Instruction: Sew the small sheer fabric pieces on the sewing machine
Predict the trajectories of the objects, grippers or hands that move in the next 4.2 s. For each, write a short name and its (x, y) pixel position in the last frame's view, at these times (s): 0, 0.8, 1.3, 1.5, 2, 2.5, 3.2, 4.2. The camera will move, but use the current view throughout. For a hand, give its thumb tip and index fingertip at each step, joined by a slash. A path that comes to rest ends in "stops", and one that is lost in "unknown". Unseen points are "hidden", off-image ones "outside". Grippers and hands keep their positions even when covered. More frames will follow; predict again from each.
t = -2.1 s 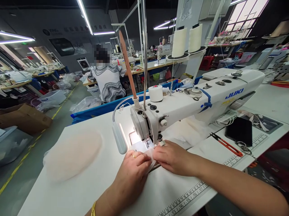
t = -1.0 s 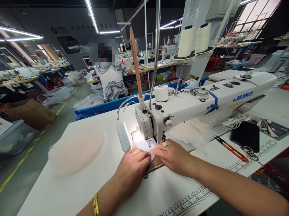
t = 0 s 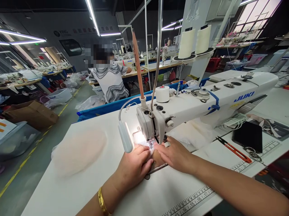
sheer pale pink fabric piece: (153, 148) (159, 154) (157, 155) (157, 155) (156, 154) (153, 150) stops
left hand: (149, 156)/(151, 157) (145, 158)/(152, 160) (150, 160)/(157, 161) (149, 160)/(157, 161) (149, 160)/(157, 161) (146, 155)/(152, 154) (148, 154)/(152, 153) (147, 154)/(152, 156)
right hand: (161, 152)/(154, 149) (169, 141)/(167, 146) (165, 157)/(165, 161) (165, 157)/(165, 161) (165, 153)/(162, 156) (162, 156)/(159, 157) (158, 149)/(156, 153) (161, 154)/(161, 158)

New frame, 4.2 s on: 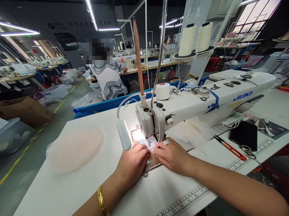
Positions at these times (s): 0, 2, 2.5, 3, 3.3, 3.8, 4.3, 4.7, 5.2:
sheer pale pink fabric piece: (152, 146) (73, 150) hidden hidden hidden hidden hidden hidden hidden
sheer pale pink fabric piece: hidden hidden hidden (168, 161) (159, 158) (154, 160) (158, 161) (146, 171) (157, 174)
left hand: (145, 152)/(151, 154) (57, 133)/(55, 141) unknown
right hand: (160, 152)/(159, 156) (158, 151)/(152, 153) (162, 153)/(159, 150) (175, 210)/(166, 198) (175, 158)/(171, 152) (165, 168)/(165, 168) (178, 151)/(172, 145) (154, 165)/(156, 165) (153, 166)/(151, 154)

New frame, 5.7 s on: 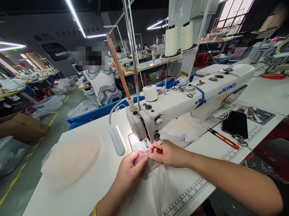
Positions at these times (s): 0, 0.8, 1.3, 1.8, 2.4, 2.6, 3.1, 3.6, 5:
sheer pale pink fabric piece: (153, 173) (154, 174) (153, 175) (154, 176) (155, 177) (155, 176) (154, 176) (159, 174) (157, 167)
left hand: (149, 155)/(148, 162) (153, 157)/(146, 161) (153, 158)/(148, 159) (153, 159)/(145, 164) (153, 157)/(149, 161) (152, 156)/(148, 162) (153, 158)/(149, 166) (147, 157)/(151, 160) (146, 158)/(151, 151)
right hand: (149, 157)/(153, 156) (151, 158)/(154, 159) (152, 159)/(154, 160) (153, 160)/(154, 160) (154, 159)/(155, 159) (154, 159)/(155, 158) (152, 159)/(155, 161) (152, 150)/(153, 154) (156, 148)/(155, 151)

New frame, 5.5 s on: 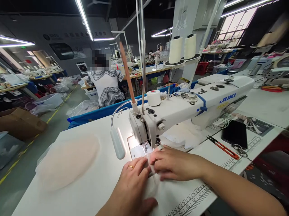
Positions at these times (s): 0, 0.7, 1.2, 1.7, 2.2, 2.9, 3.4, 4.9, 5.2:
sheer pale pink fabric piece: (153, 170) (147, 156) (148, 159) (151, 167) (149, 162) (147, 156) (151, 162) (148, 154) (148, 153)
left hand: (151, 193)/(152, 173) (138, 161)/(144, 163) (141, 164)/(144, 171) (142, 173)/(154, 177) (140, 164)/(149, 164) (143, 156)/(146, 163) (143, 171)/(151, 177) (140, 158)/(146, 161) (142, 157)/(146, 158)
right hand: (159, 180)/(158, 174) (153, 151)/(154, 158) (155, 154)/(155, 162) (160, 173)/(165, 176) (156, 167)/(156, 165) (153, 151)/(150, 156) (156, 166)/(162, 168) (156, 153)/(150, 150) (155, 151)/(148, 148)

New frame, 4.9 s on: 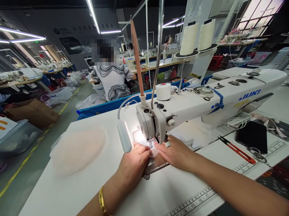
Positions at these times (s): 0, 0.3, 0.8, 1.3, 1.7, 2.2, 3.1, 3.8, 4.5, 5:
sheer pale pink fabric piece: (153, 149) (153, 148) (152, 155) (159, 163) (158, 160) (156, 157) (155, 157) (153, 153) (145, 147) (130, 174)
left hand: (145, 152)/(151, 156) (147, 151)/(151, 153) (152, 164)/(147, 170) (154, 162)/(157, 166) (150, 158)/(156, 159) (152, 166)/(161, 169) (151, 170)/(153, 171) (146, 158)/(154, 160) (145, 153)/(144, 144) (131, 152)/(135, 154)
right hand: (161, 149)/(155, 145) (160, 147)/(154, 143) (162, 161)/(153, 160) (164, 158)/(164, 163) (166, 155)/(162, 158) (164, 157)/(163, 162) unknown

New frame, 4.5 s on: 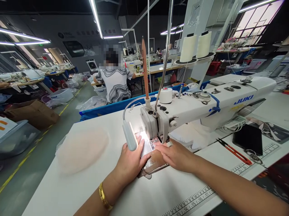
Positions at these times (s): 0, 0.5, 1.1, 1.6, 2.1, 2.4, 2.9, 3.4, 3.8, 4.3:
sheer pale pink fabric piece: (147, 148) (133, 173) (150, 175) (151, 177) (153, 176) (154, 175) (155, 177) (156, 175) (159, 173) (158, 165)
left hand: (147, 153)/(146, 145) (134, 152)/(137, 154) (146, 160)/(141, 162) (153, 158)/(149, 160) (155, 157)/(152, 162) (156, 158)/(154, 162) (156, 159)/(155, 154) (155, 156)/(155, 156) (152, 157)/(157, 161) (152, 155)/(156, 156)
right hand: (164, 152)/(155, 149) (145, 178)/(136, 175) (160, 166)/(155, 170) (154, 163)/(152, 155) (155, 158)/(155, 157) (156, 157)/(159, 160) (156, 158)/(159, 161) (157, 156)/(160, 159) (158, 151)/(158, 154) (161, 152)/(159, 156)

